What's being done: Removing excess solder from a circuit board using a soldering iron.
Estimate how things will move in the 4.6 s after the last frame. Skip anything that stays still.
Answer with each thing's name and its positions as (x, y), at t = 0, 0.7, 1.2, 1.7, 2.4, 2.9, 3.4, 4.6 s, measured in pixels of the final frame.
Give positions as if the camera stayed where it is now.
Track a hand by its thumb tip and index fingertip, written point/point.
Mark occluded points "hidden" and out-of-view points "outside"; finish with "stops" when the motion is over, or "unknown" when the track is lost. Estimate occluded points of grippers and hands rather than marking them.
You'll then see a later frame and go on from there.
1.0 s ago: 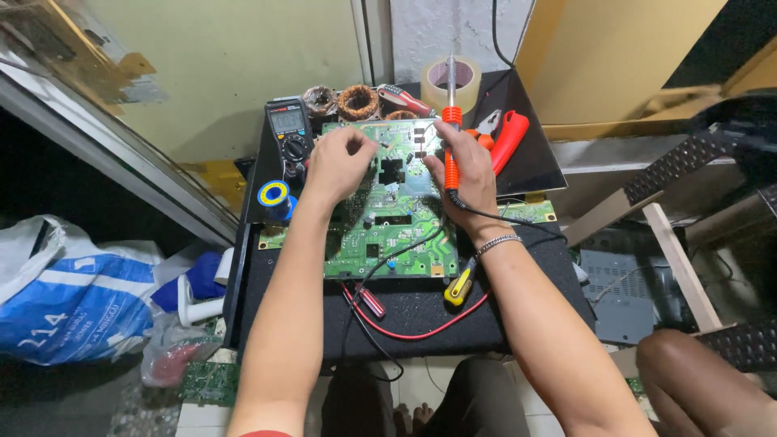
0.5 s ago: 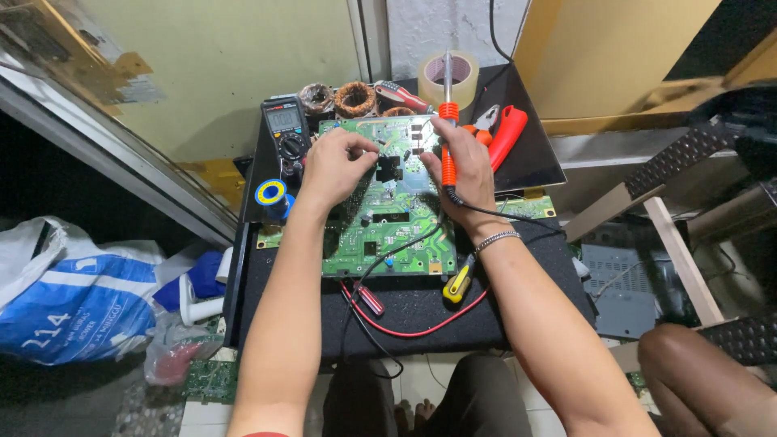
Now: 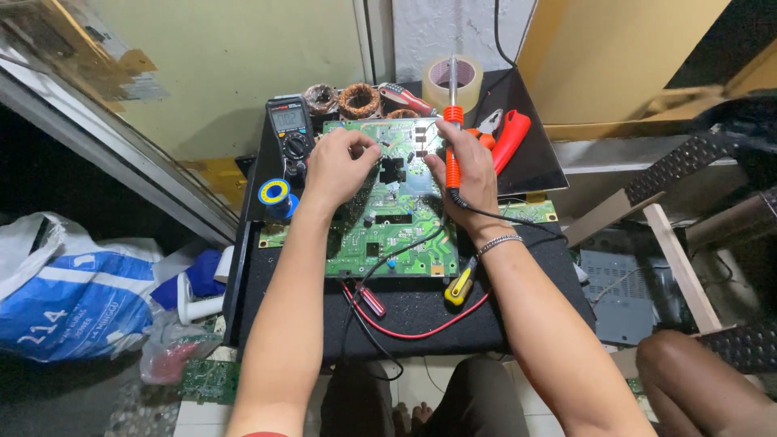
orange soldering iron: (453, 135) (467, 133) (474, 139) (485, 144) (474, 150) (475, 151) (478, 132) (478, 134)
blue solder wire spool: (278, 199) (278, 199) (278, 199) (278, 199) (278, 199) (279, 196) (287, 181) (348, 177)
left hand: (377, 151)/(374, 151) (297, 192)/(319, 228) unknown
right hand: (425, 156)/(438, 120) (441, 153)/(452, 118) (447, 162)/(460, 124) (454, 167)/(466, 134) (457, 170)/(462, 138) (455, 164)/(465, 131) (462, 142)/(462, 115) (496, 108)/(478, 126)

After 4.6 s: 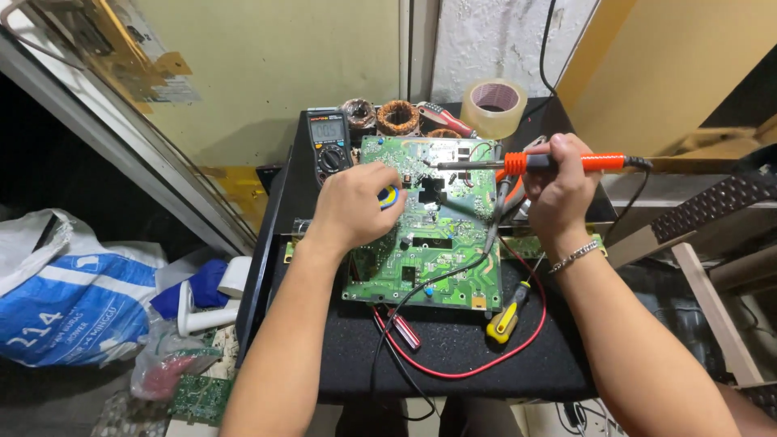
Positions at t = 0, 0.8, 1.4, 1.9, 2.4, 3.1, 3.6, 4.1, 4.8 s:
orange soldering iron: (532, 161) (519, 169) stops
blue solder wire spool: (386, 198) (388, 229) stops
left hand: (403, 192)/(395, 191) (408, 178)/(393, 184) (419, 211)/(398, 206) (413, 211)/(395, 213) stops
right hand: (556, 136)/(531, 153) (534, 145)/(514, 159) (525, 145)/(505, 160) stops

